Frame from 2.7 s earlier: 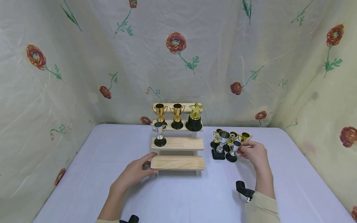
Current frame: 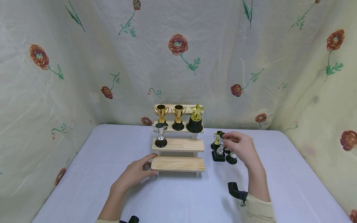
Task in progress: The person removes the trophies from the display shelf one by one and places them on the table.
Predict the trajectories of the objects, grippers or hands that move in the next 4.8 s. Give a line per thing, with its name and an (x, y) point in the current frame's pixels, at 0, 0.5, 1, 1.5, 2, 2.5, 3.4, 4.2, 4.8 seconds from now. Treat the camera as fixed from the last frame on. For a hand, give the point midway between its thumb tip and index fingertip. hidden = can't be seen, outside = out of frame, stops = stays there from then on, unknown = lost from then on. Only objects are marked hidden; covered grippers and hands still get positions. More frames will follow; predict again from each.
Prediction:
right hand: (227, 137) (222, 137) (216, 137) (213, 135) (206, 135) (200, 137) (190, 138) (183, 136) (178, 133)

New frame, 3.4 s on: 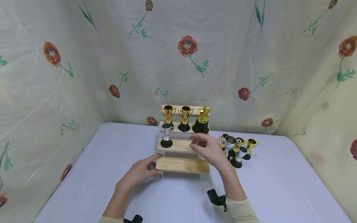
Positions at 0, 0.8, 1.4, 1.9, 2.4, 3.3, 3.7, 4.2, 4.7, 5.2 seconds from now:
small silver cup trophy with round black base: (167, 136) (167, 136) (167, 136) (167, 136) (167, 136) (170, 140) (172, 142) (176, 145) (181, 145) (186, 146)
right hand: (196, 140) (189, 137) (184, 134) (181, 131) (179, 130) (182, 131) (184, 133) (187, 135) (192, 135) (197, 136)

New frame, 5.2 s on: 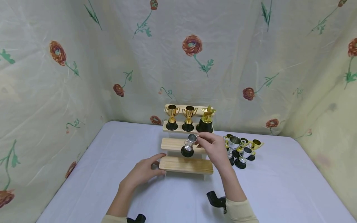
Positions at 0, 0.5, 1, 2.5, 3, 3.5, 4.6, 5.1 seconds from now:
small silver cup trophy with round black base: (190, 146) (194, 146) (201, 146) (216, 145) (222, 145) (228, 146) (241, 150) (245, 150)
right hand: (200, 136) (205, 136) (211, 136) (227, 135) (233, 136) (239, 137) (251, 141) (255, 142)

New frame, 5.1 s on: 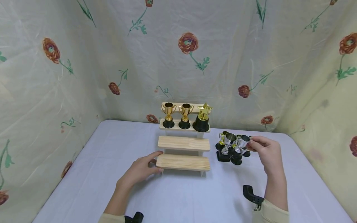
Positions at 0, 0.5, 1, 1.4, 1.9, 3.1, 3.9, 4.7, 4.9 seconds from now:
small silver cup trophy with round black base: (240, 147) (243, 149) (246, 150) (248, 151) (253, 153) stops
right hand: (251, 138) (254, 139) (256, 140) (258, 141) (262, 143) (265, 145) stops

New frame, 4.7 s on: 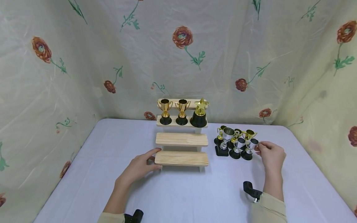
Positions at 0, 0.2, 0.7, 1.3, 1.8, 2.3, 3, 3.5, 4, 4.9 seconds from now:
right hand: (261, 140) (261, 140) (260, 141) (264, 139) (265, 136) (265, 134) (259, 132) (252, 130) (245, 128) (230, 128)

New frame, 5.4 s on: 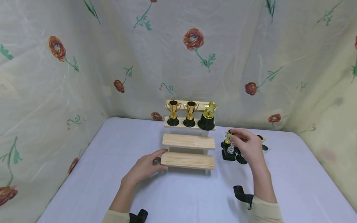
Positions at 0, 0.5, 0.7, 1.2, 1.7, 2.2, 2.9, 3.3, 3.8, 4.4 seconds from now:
right hand: (233, 132) (229, 129) (229, 128) (227, 123) (224, 118) (223, 116) (220, 110) (219, 109) (218, 108) (216, 108)

